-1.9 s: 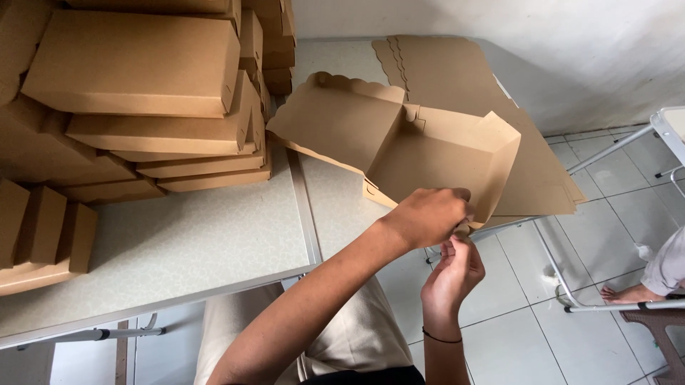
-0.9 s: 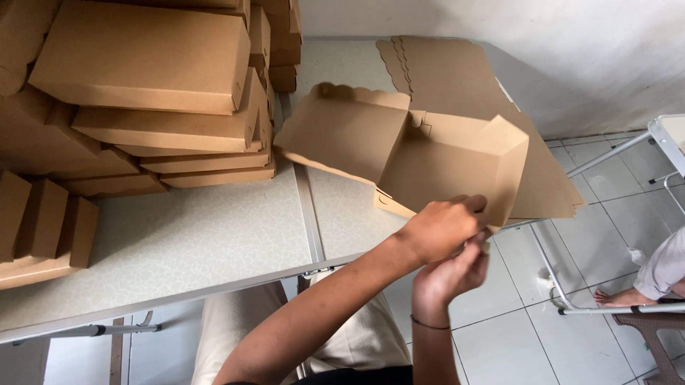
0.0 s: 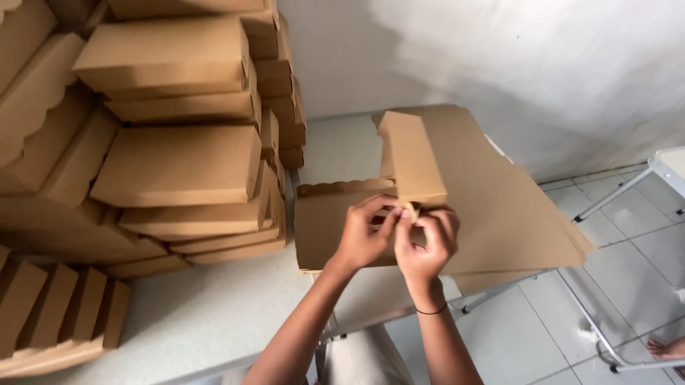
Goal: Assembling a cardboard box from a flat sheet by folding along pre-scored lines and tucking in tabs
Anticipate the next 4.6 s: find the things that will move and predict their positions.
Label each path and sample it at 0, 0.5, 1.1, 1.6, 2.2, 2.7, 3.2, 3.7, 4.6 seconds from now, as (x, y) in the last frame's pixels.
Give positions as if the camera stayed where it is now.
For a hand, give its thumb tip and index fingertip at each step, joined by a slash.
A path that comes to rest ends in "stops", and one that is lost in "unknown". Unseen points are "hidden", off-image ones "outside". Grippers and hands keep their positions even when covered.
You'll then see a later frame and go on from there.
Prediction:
brown cardboard box with scalloped lid: (391, 187) (358, 167) (345, 171) (345, 180) (346, 189) (349, 191) (348, 192) (403, 215) (392, 226)
left hand: (397, 212)/(402, 207) (363, 191)/(367, 189) (356, 197)/(364, 192) (375, 213)/(376, 213) (388, 215)/(393, 216) (394, 219)/(398, 219) (402, 222)/(405, 212) (349, 189)/(348, 179) (337, 190)/(338, 172)
right hand: (408, 206)/(410, 228) (368, 186)/(371, 202) (358, 195)/(364, 211) (365, 213)/(385, 210) (386, 223)/(394, 192) (384, 222)/(397, 203) (403, 219)/(403, 226) (490, 184)/(485, 177) (417, 145)/(427, 141)

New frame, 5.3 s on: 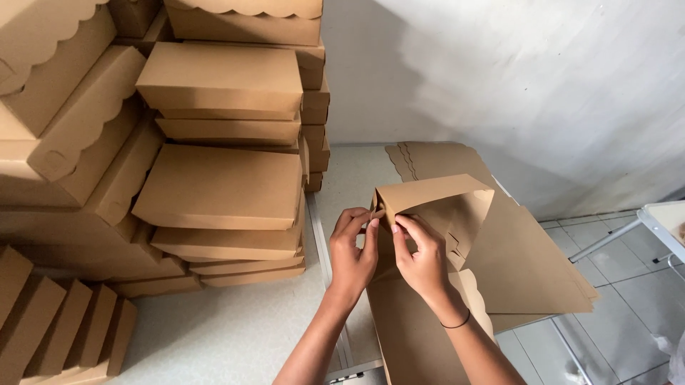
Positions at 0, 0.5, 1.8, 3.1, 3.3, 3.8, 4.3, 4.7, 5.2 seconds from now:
brown cardboard box with scalloped lid: (428, 267) (429, 271) (431, 275) (422, 275) (421, 278) (426, 280) (434, 282) stops
left hand: (374, 219)/(379, 213) (381, 223)/(383, 225) (380, 226)/(382, 230) (382, 229)/(382, 232) (384, 232)/(384, 234) (394, 235)/(372, 212) (386, 232)/(385, 219) (382, 235)/(386, 216) (378, 230)/(380, 219)
right hand: (395, 225)/(393, 218) (394, 230)/(391, 228) (390, 237)/(388, 231) (398, 234)/(394, 237) (395, 235)/(395, 236) (393, 234)/(391, 236) (403, 232)/(393, 232) (395, 232)/(387, 221) (392, 233)/(382, 220)

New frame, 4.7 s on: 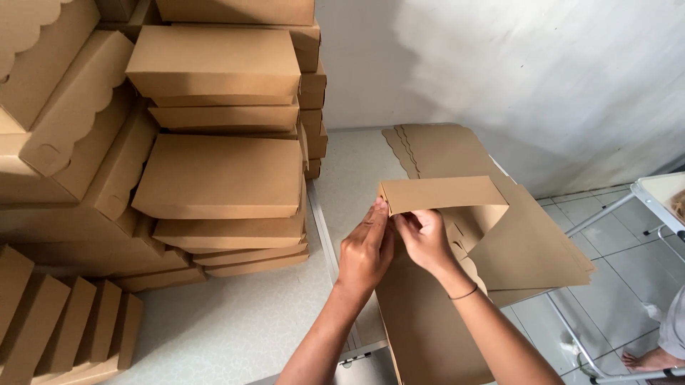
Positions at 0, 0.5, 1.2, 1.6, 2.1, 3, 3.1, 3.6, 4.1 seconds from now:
brown cardboard box with scalloped lid: (437, 273) (433, 270) (424, 268) (441, 256) (466, 190) (409, 216) (409, 217) (405, 220) (415, 255)
left hand: (383, 222)/(386, 203) (379, 217)/(381, 206) (361, 219)/(360, 183) (364, 205)/(363, 189) (428, 270)/(397, 193) (354, 200)/(348, 179) (351, 199)/(346, 178) (343, 196)/(342, 180) (353, 233)/(376, 196)
right hand: (395, 219)/(388, 208) (393, 219)/(383, 207) (494, 318)/(481, 287) (497, 320)/(481, 305) (481, 227)/(482, 244) (438, 186)/(436, 184) (437, 187)/(434, 184) (445, 192)/(448, 200) (487, 247)/(464, 223)

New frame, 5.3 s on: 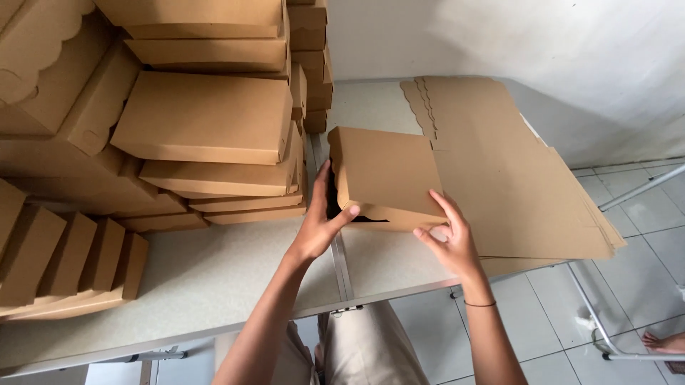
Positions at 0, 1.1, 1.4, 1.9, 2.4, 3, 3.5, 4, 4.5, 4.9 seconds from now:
brown cardboard box with scalloped lid: (387, 180) (393, 171) (394, 173) (390, 174) (383, 173) (392, 180) (397, 183) (409, 185) (407, 175) (406, 178)
left hand: (362, 211)/(331, 163) (351, 214)/(352, 203) (345, 213)/(349, 204) (339, 219)/(331, 197) (349, 206)/(348, 180) (358, 176)/(337, 158) (356, 173)/(338, 156) (364, 176)/(345, 156) (359, 183)/(339, 164) (361, 185)/(333, 168)
right hand: (414, 232)/(429, 192) (350, 213)/(359, 185) (350, 213)/(356, 188) (350, 215)/(350, 193) (396, 177)/(395, 156) (419, 153)/(430, 142) (436, 160)/(440, 138) (453, 164)/(454, 151) (450, 180)/(455, 176) (457, 200)/(453, 186)

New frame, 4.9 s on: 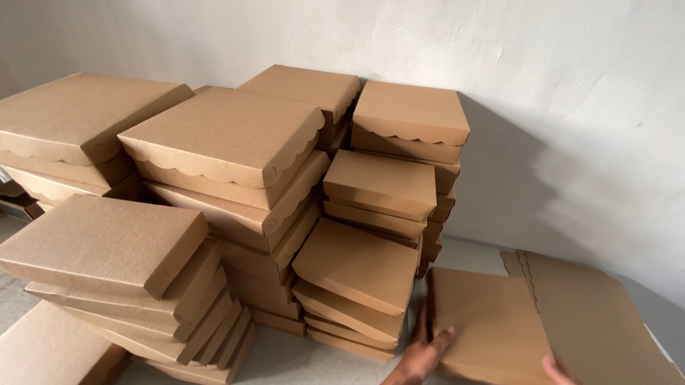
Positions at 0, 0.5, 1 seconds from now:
brown cardboard box with scalloped lid: (488, 326) (568, 268) (464, 106)
left hand: (451, 332)/(424, 302) (444, 328)/(433, 307) (450, 333)/(437, 313)
right hand: (540, 363)/(536, 344) (623, 329)/(596, 306) (533, 115)/(505, 117)

